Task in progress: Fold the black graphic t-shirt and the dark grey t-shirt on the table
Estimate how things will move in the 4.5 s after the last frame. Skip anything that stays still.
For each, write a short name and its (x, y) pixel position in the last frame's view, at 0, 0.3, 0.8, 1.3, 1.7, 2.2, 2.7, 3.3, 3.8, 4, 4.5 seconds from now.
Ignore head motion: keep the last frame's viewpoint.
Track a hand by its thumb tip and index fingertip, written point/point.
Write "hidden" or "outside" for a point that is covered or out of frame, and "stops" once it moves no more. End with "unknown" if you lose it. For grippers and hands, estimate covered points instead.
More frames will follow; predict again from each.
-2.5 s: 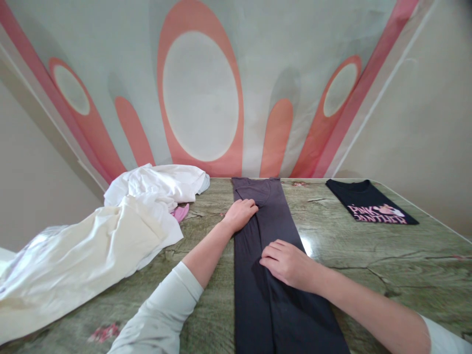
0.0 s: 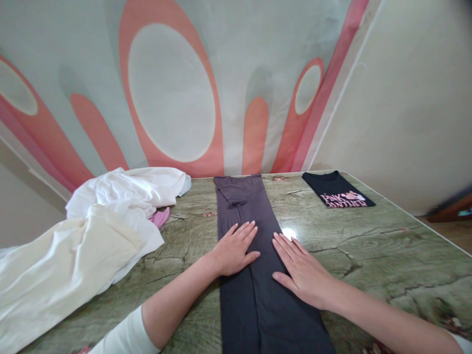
left hand: (260, 255)/(260, 230) (260, 255)/(260, 230) (265, 264)/(269, 242) (256, 247)/(253, 224) (245, 235)/(239, 227) (247, 230)/(252, 229) (254, 199)/(269, 199) (260, 210)/(278, 217) (270, 231)/(290, 239) (269, 233)/(288, 240) (279, 251)/(292, 258)
right hand: (276, 276)/(272, 243) (288, 276)/(285, 243) (292, 264)/(288, 239) (269, 237)/(268, 225) (244, 281)/(257, 280) (265, 257)/(271, 260) (284, 268)/(274, 251) (280, 271)/(269, 254) (280, 210)/(274, 207) (256, 202)/(253, 195) (239, 201)/(240, 193)

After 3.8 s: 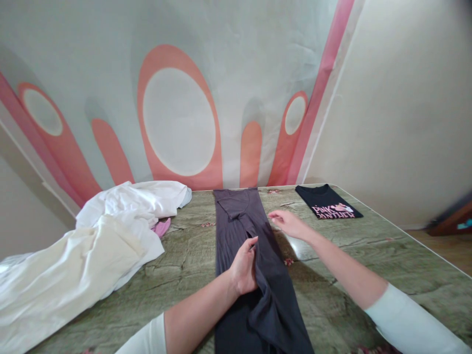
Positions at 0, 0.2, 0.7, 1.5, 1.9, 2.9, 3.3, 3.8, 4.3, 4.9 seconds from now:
dark grey t-shirt: (253, 271) (252, 269) (255, 271) (251, 257) (251, 258) (252, 258) (253, 259) (252, 256) (252, 256) (253, 261)
left hand: (261, 239)/(279, 246) (261, 240)/(277, 246) (269, 257)/(280, 263) (269, 299)/(280, 314) (242, 256)/(241, 260) (249, 212)/(239, 205) (245, 212)/(237, 202) (235, 206)/(232, 204) (254, 230)/(258, 219) (250, 264)/(255, 243)
right hand: (272, 220)/(268, 217) (251, 213)/(249, 207) (236, 212)/(237, 205) (240, 201)/(240, 196) (269, 231)/(262, 222) (264, 256)/(258, 236) (252, 269)/(244, 244) (257, 295)/(240, 261) (262, 326)/(234, 285) (269, 248)/(263, 229)

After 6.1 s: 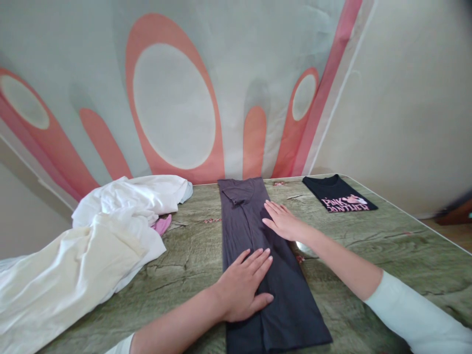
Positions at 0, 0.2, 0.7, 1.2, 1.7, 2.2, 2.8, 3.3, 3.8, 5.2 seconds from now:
dark grey t-shirt: (261, 264) (260, 264) (259, 261) (258, 253) (255, 239) (251, 223) stops
left hand: (275, 302)/(276, 261) (275, 309)/(276, 264) (241, 241)/(236, 221) (250, 215)/(245, 201) (248, 204)/(247, 197) (231, 191)/(227, 192) (233, 188)/(231, 190) (229, 188)/(231, 188) (228, 192)/(228, 192) (231, 189)/(226, 184)
right hand: (265, 220)/(265, 205) (261, 214)/(263, 202) (263, 217)/(264, 203) (257, 198)/(261, 188) (268, 184)/(266, 179) (266, 182)/(260, 182) (263, 181)/(260, 180) (260, 179)/(258, 179) (261, 178)/(259, 178) (236, 195)/(233, 188)

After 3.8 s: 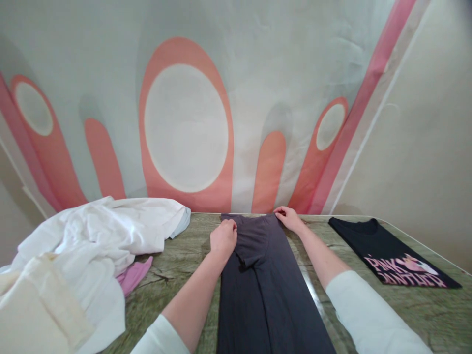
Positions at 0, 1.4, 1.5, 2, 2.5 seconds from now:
dark grey t-shirt: (264, 283) (264, 282) (264, 284) (266, 305) outside
left hand: (235, 229)/(235, 229) (239, 225)/(234, 216) (238, 225)/(231, 215) (248, 277)/(256, 257) outside
right hand: (278, 214)/(275, 213) (245, 235)/(242, 223) (245, 235)/(242, 223) (265, 268)/(255, 244) unknown

